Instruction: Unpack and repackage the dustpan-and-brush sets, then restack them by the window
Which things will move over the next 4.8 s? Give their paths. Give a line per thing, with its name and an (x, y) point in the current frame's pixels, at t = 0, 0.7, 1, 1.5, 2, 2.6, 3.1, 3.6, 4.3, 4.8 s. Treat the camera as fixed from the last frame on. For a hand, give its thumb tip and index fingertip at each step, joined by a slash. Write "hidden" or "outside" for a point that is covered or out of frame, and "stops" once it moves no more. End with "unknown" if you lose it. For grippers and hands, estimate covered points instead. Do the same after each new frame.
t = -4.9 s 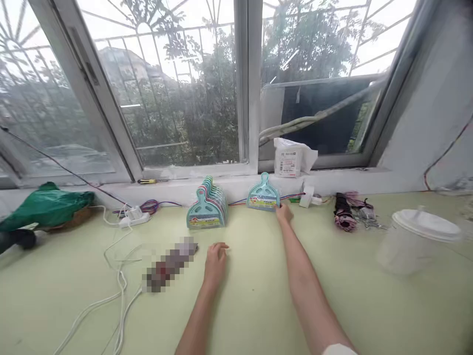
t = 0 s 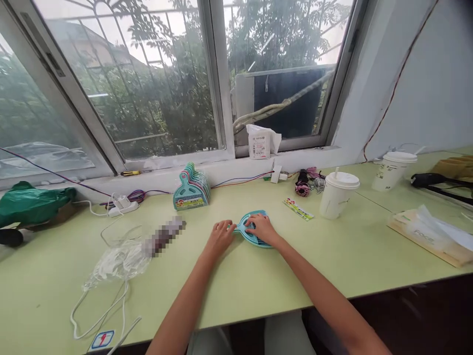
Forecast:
teal plastic dustpan: (255, 229) (256, 233) (247, 229) (220, 216) (222, 215) (233, 217) (236, 220) (240, 220) (244, 215) (239, 225)
teal brush with blue bristles: (256, 229) (256, 233) (246, 231) (220, 216) (223, 215) (232, 216) (236, 218) (239, 218) (243, 213) (238, 223)
colorful paper label: (299, 209) (299, 209) (299, 209) (262, 214) (258, 214) (239, 220) (241, 222) (245, 220) (249, 215) (245, 222)
clear plastic bag: (120, 263) (120, 263) (120, 263) (120, 263) (120, 263) (120, 263) (120, 263) (114, 266) (188, 228) (191, 211)
left hand: (233, 235)/(237, 229) (230, 232)/(238, 228) (240, 226)/(240, 220) (213, 218)/(207, 216) (218, 219)/(215, 218) (231, 226)/(226, 218) (232, 229)/(230, 219) (152, 239)/(146, 239) (205, 223)/(210, 219) (199, 226)/(209, 218)
right hand: (246, 230)/(246, 227) (246, 231)/(248, 230) (247, 212)/(247, 214) (262, 218)/(259, 218) (258, 213)/(256, 210) (234, 230)/(231, 221) (244, 220)/(245, 217) (248, 219)/(251, 216) (253, 216)/(255, 212) (249, 222)/(250, 217)

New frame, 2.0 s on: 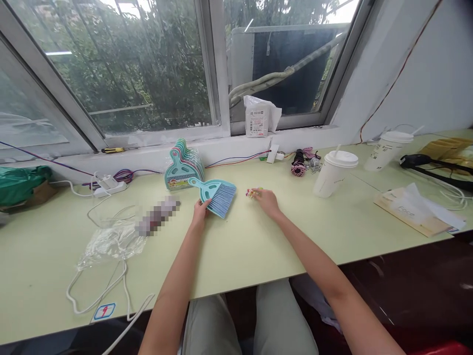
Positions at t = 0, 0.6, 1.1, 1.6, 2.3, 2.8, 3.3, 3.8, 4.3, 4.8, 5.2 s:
teal plastic dustpan: (217, 196) (228, 198) (232, 201) (235, 200) (240, 196) (235, 205) (233, 203) (230, 197) (232, 192) (231, 192) (233, 188)
teal brush with blue bristles: (218, 196) (228, 197) (231, 199) (234, 198) (239, 194) (234, 204) (232, 201) (229, 195) (231, 190) (231, 190) (233, 186)
colorful paper label: (253, 194) (235, 201) (237, 202) (241, 200) (246, 196) (241, 202) (237, 202) (236, 200) (236, 198) (236, 198) (237, 194)
clear plastic bag: (113, 243) (113, 243) (113, 243) (104, 249) (182, 208) (184, 191) (198, 192) (206, 187) (218, 186) (221, 186) (226, 185)
left hand: (213, 200)/(210, 199) (226, 207)/(221, 199) (228, 209)/(225, 200) (143, 221)/(137, 221) (200, 204)/(205, 200) (194, 207)/(204, 199) (220, 207)/(223, 195) (220, 199)/(215, 189) (230, 204)/(232, 198) (221, 198)/(226, 193) (232, 201)/(226, 193)
right hand: (254, 194)/(252, 191) (230, 210)/(227, 201) (240, 201)/(241, 198) (244, 200)/(247, 196) (249, 196)/(251, 193) (245, 202)/(246, 198) (239, 201)/(241, 198) (240, 199)/(243, 196) (242, 197)/(245, 195) (240, 196)/(243, 192) (243, 194)/(246, 190)

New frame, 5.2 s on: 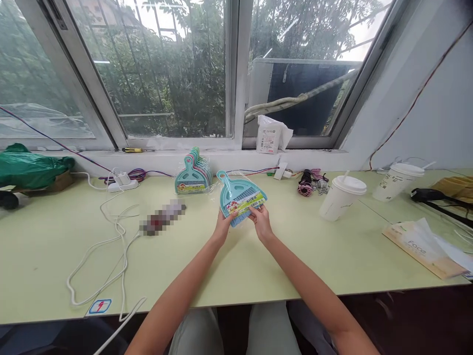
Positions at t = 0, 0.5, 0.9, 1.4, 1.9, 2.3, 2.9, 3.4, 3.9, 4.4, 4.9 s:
clear plastic bag: (236, 194) (241, 198) (245, 202) (245, 197) (241, 201) stops
left hand: (238, 211)/(233, 202) (240, 215)/(234, 202) (242, 218)/(236, 199) (249, 232)/(254, 218) (235, 211)/(235, 202) stops
right hand: (250, 205)/(253, 201) (254, 204)/(256, 202) (265, 196)/(258, 199) (251, 205)/(252, 202) (247, 210)/(249, 204) (247, 210)/(248, 203) (248, 209)/(248, 203) (252, 207)/(249, 202) (253, 204)/(249, 202) (256, 201)/(250, 201) (250, 206)/(250, 203)

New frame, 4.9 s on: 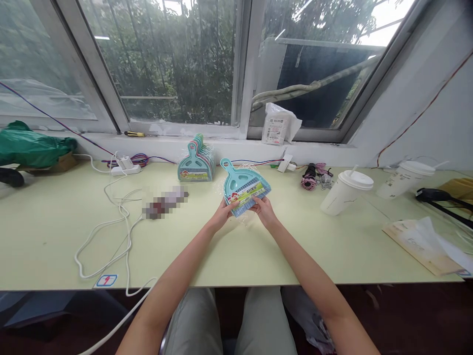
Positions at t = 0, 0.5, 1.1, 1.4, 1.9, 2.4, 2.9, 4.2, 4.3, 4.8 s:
teal plastic dustpan: (245, 188) (244, 189) (235, 183) (221, 183) (230, 195) (233, 201) (232, 194) (234, 196) (235, 196) (238, 200)
teal brush with blue bristles: (244, 186) (244, 187) (235, 181) (221, 181) (230, 193) (233, 199) (232, 193) (234, 194) (235, 194) (237, 198)
colorful paper label: (248, 194) (247, 195) (238, 189) (225, 188) (231, 199) (235, 206) (233, 199) (237, 203) (238, 203) (239, 207)
clear plastic bag: (245, 192) (244, 193) (237, 187) (224, 189) (231, 197) (233, 202) (233, 197) (235, 198) (236, 198) (238, 202)
left hand: (239, 201)/(238, 194) (239, 201)/(235, 193) (229, 195)/(225, 186) (215, 193)/(213, 186) (221, 200)/(223, 197) (221, 205)/(224, 199) (221, 203)/(222, 191) (223, 197)/(222, 193) (225, 198)/(224, 194) (227, 200)/(226, 192)
right hand: (252, 196)/(252, 193) (251, 196)/(251, 194) (247, 198)/(242, 197) (265, 199)/(254, 187) (255, 199)/(251, 202) (253, 202)/(252, 194) (252, 202)/(247, 201) (252, 199)/(252, 201) (252, 200)/(252, 201) (251, 203)/(253, 192)

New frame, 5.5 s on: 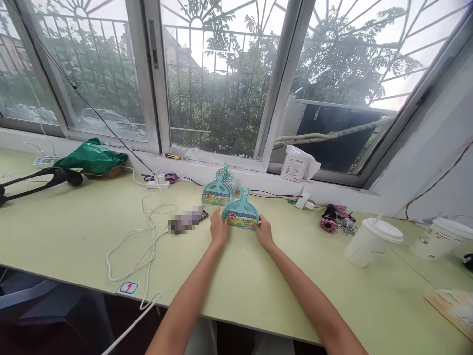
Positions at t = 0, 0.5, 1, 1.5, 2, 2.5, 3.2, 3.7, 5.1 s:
teal plastic dustpan: (241, 212) (216, 195) (217, 193) (217, 193) (216, 192) (214, 191) (217, 190) (246, 210) (260, 215)
teal brush with blue bristles: (241, 211) (216, 194) (217, 192) (217, 192) (217, 191) (214, 191) (218, 189) (246, 209) (260, 214)
colorful paper label: (241, 221) (215, 202) (216, 201) (216, 201) (216, 201) (213, 200) (216, 197) (250, 214) (271, 218)
clear plastic bag: (241, 213) (216, 196) (217, 194) (217, 194) (217, 193) (214, 192) (218, 191) (248, 212) (190, 196)
left hand: (227, 217)/(223, 209) (217, 215)/(215, 206) (224, 220)/(229, 218) (230, 228)/(237, 228) (209, 205)/(205, 192) (208, 196)/(202, 190) (207, 187)/(205, 182) (240, 208)/(239, 206) (194, 203)/(178, 200)
right hand: (252, 222)/(254, 221) (227, 203)/(230, 200) (242, 207)/(243, 208) (288, 230)/(288, 228) (286, 230)/(283, 226) (280, 226)/(277, 224) (280, 228)/(275, 226) (291, 221)/(287, 217) (271, 223)/(273, 219)

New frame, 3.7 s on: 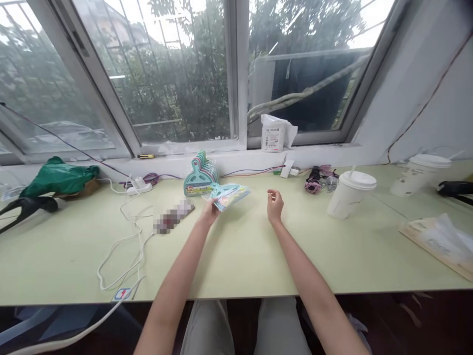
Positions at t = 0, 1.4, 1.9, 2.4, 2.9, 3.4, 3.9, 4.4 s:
teal plastic dustpan: (229, 194) (244, 196) (232, 204) (234, 207) (239, 214) (229, 216) (241, 224) (256, 220)
teal brush with blue bristles: (229, 193) (243, 195) (232, 204) (234, 208) (253, 212) (270, 217) (255, 223) (257, 221)
colorful paper label: (232, 198) (250, 198) (242, 205) (295, 203) stops
clear plastic bag: (230, 196) (165, 196) (148, 225) stops
left hand: (219, 195)/(220, 192) (171, 202)/(154, 203) (219, 200)/(220, 198) (220, 202)/(222, 199) (225, 204)/(230, 207) (213, 207)/(213, 207) (232, 216)/(229, 222) (235, 218)/(239, 218)
right hand: (270, 196)/(267, 192) (251, 202)/(254, 198) (243, 208)/(243, 208) (265, 197)/(261, 202) unknown

